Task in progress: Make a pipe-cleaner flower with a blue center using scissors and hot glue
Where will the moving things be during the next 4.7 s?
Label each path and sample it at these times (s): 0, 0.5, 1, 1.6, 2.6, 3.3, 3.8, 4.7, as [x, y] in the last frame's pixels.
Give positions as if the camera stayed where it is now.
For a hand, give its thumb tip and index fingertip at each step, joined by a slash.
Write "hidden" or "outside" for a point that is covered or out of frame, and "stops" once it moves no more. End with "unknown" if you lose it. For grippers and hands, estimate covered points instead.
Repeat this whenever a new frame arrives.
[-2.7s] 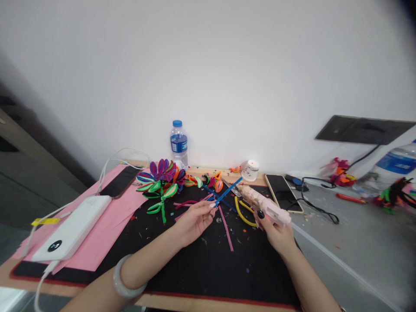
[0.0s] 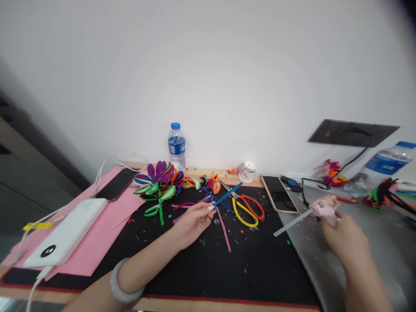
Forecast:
pink hot glue gun: [325, 208] [331, 216] [327, 221] stops
blue pipe cleaner: [228, 195] [228, 195] [238, 210] [247, 239] [246, 246] [242, 239] [240, 237] [234, 236]
left hand: [211, 210]/[210, 207] [212, 210]/[211, 207] [218, 216]/[216, 214] [224, 231]/[221, 231] [223, 230]/[221, 229] [222, 220]/[220, 221] [220, 217]/[218, 217] [218, 214]/[216, 214]
right hand: [322, 217]/[326, 215] [329, 221]/[335, 223] [333, 204]/[327, 203] [236, 224]/[242, 234] [234, 229]/[236, 239] [230, 219]/[236, 229] [227, 216]/[231, 227] [226, 215]/[229, 225]

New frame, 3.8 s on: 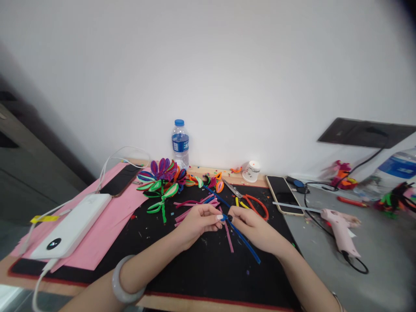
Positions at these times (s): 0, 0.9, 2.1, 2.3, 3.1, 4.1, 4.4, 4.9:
blue pipe cleaner: [243, 238] [237, 237] [231, 235] [231, 236] [232, 237] [242, 243] stops
left hand: [223, 218]/[221, 217] [221, 214]/[219, 214] [221, 213]/[221, 209] [220, 215]/[222, 210] [222, 216]/[223, 210] [227, 226]/[224, 221] stops

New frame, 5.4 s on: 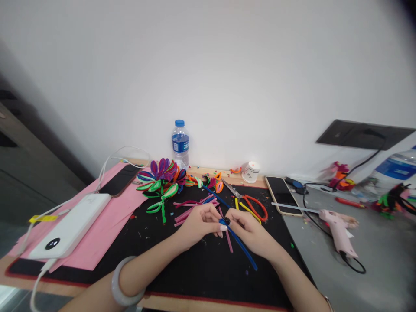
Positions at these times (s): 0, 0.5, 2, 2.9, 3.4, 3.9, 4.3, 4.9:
left hand: [228, 228]/[220, 221] [226, 232]/[216, 223] [228, 241]/[216, 232] [230, 243]/[214, 235] [230, 243]/[219, 231] [229, 231]/[225, 219] [227, 225]/[223, 217] [225, 221]/[223, 215]
right hand: [227, 220]/[229, 231] [226, 221]/[227, 233] [225, 225]/[229, 236] [224, 226]/[228, 237] [226, 225]/[232, 236] [231, 222]/[236, 233] [233, 217]/[237, 227] [233, 222]/[235, 232]

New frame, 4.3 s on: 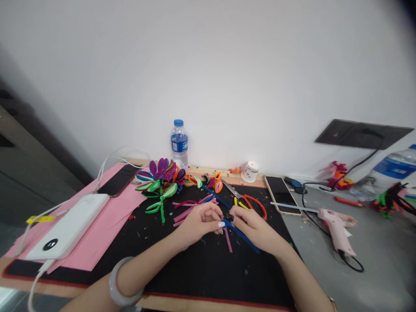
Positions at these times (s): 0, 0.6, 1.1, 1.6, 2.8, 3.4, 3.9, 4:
blue pipe cleaner: [240, 234] [237, 237] [234, 235] [233, 233] [230, 231] [234, 234] stops
left hand: [226, 225]/[222, 217] [225, 221]/[222, 215] [225, 219]/[222, 214] [222, 216]/[224, 212] [221, 214]/[223, 210] [224, 220]/[224, 215] [225, 228]/[218, 222] [225, 228]/[218, 223]

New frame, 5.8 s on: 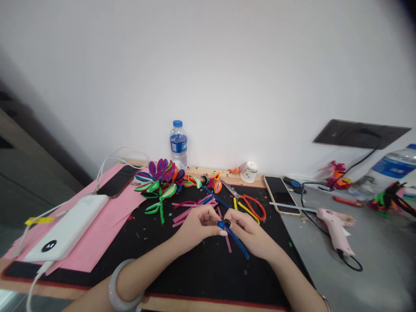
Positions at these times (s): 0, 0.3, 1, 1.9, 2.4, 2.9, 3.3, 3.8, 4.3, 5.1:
blue pipe cleaner: [234, 237] [235, 236] [230, 230] [225, 227] [224, 225] [227, 227] [228, 227] [228, 228] stops
left hand: [226, 233]/[218, 224] [224, 223]/[222, 223] [221, 218]/[220, 215] [219, 212]/[221, 209] [219, 213]/[220, 210] [221, 216]/[220, 213] [223, 220]/[221, 215] [223, 225]/[221, 217] [224, 231]/[215, 223] [225, 231]/[216, 224]

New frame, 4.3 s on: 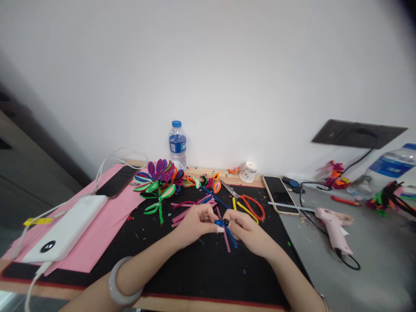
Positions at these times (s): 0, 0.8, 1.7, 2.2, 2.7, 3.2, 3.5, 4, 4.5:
blue pipe cleaner: [228, 231] [228, 230] [226, 215] [225, 209] [226, 209] [226, 212] [226, 213] [225, 217] [226, 212]
left hand: [223, 230]/[214, 223] [224, 231]/[215, 224] [217, 215]/[214, 217] [220, 213]/[218, 219] [220, 213]/[218, 220] [221, 216]/[219, 223] [222, 217]/[220, 225] [223, 220]/[222, 227] [222, 214]/[220, 221]
right hand: [225, 221]/[229, 231] [226, 219]/[231, 229] [227, 218]/[220, 215] [230, 215]/[228, 220] [232, 210]/[230, 218] [232, 210]/[234, 221] [231, 212]/[235, 221] [230, 214]/[235, 223] [231, 211]/[236, 220]

